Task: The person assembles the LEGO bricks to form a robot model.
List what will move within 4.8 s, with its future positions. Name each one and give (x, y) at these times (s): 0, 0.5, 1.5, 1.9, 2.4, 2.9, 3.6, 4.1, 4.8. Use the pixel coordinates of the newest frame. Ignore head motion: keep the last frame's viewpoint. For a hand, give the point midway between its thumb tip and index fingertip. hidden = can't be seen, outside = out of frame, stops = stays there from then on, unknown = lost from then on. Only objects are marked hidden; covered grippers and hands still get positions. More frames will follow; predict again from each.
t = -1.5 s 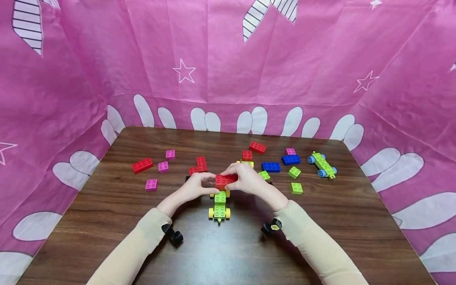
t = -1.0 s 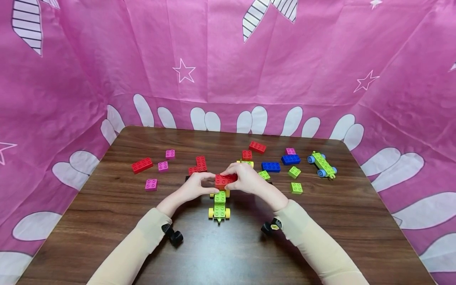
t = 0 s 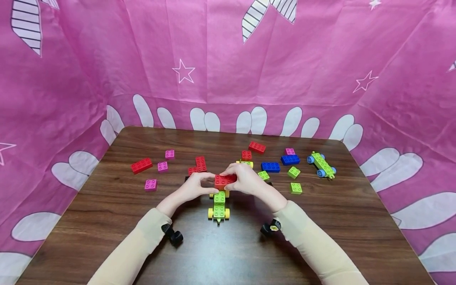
long red brick: (227, 180) (227, 180) (239, 184) (239, 184) (239, 184) (239, 184) (239, 184) (245, 182) (245, 182)
green car base with yellow wheels: (246, 161) (246, 161) (246, 161) (246, 161) (246, 161) (246, 161) (246, 161) (248, 167) (251, 169)
left hand: (224, 187) (224, 187) (223, 181) (229, 172) (242, 166) (251, 170) (253, 179) (252, 185) (251, 183)
right hand: (226, 184) (226, 184) (229, 174) (242, 161) (254, 152) (256, 152) (254, 155) stops

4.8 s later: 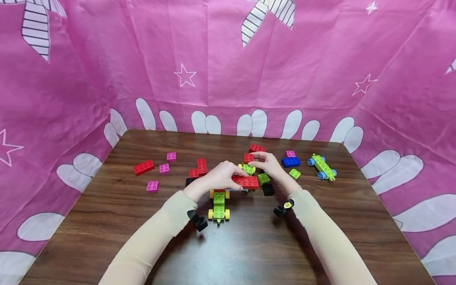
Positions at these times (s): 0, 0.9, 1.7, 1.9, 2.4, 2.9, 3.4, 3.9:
long red brick: (244, 182) (239, 173) (238, 175) (239, 176) (241, 178) stops
green car base with yellow wheels: (248, 169) (248, 192) (247, 200) stops
left hand: (251, 184) (244, 177) (245, 178) (245, 179) (247, 180) (249, 179) (254, 180) (254, 180)
right hand: (254, 159) (254, 173) (252, 184) stops

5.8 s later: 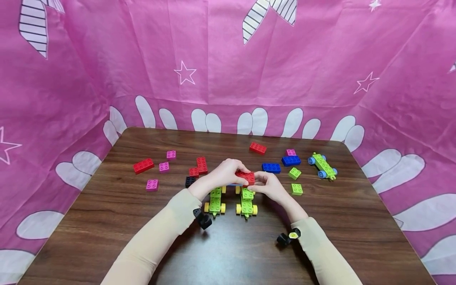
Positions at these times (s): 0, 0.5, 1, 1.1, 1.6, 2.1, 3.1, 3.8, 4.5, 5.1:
long red brick: (244, 177) (243, 178) (231, 177) stops
left hand: (254, 180) (254, 180) (245, 169) (241, 165) (218, 161) (199, 170) (192, 183) (192, 185) (193, 187) (199, 183)
right hand: (253, 184) (252, 184) (251, 181) (250, 179) (243, 173) (234, 172) (231, 177) stops

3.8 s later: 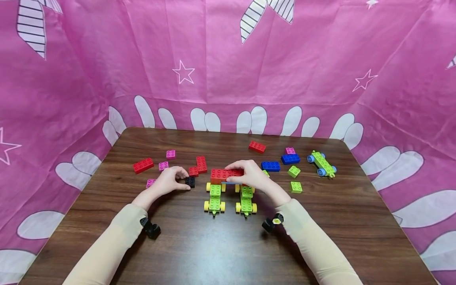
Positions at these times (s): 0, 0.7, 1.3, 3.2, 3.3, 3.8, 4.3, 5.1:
small black brick: (190, 182) (190, 184) (194, 181) (207, 169) stops
left hand: (192, 184) (193, 186) (198, 182) (213, 172) (213, 172) (215, 173) stops

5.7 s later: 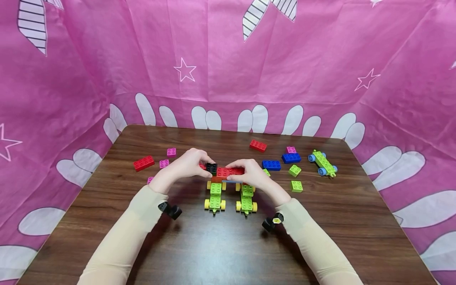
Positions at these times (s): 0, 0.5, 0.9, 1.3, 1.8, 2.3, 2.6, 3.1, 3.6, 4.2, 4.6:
left hand: (217, 172) (217, 173) (217, 172) (217, 173) (217, 172) (225, 169) (234, 167) (246, 170) (253, 173) (251, 176) (250, 177)
right hand: (230, 174) (230, 174) (230, 174) (230, 174) (231, 172) (240, 165) (251, 163) (265, 167) (273, 177) (274, 186) (272, 188)

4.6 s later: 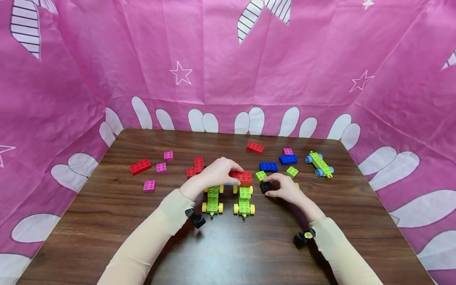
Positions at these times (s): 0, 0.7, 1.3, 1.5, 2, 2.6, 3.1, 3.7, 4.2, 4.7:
small black brick: (266, 188) (264, 187) (259, 174) (258, 170) (253, 169) (252, 173) stops
right hand: (270, 189) (270, 188) (263, 175) (262, 171) (258, 170) (256, 174) stops

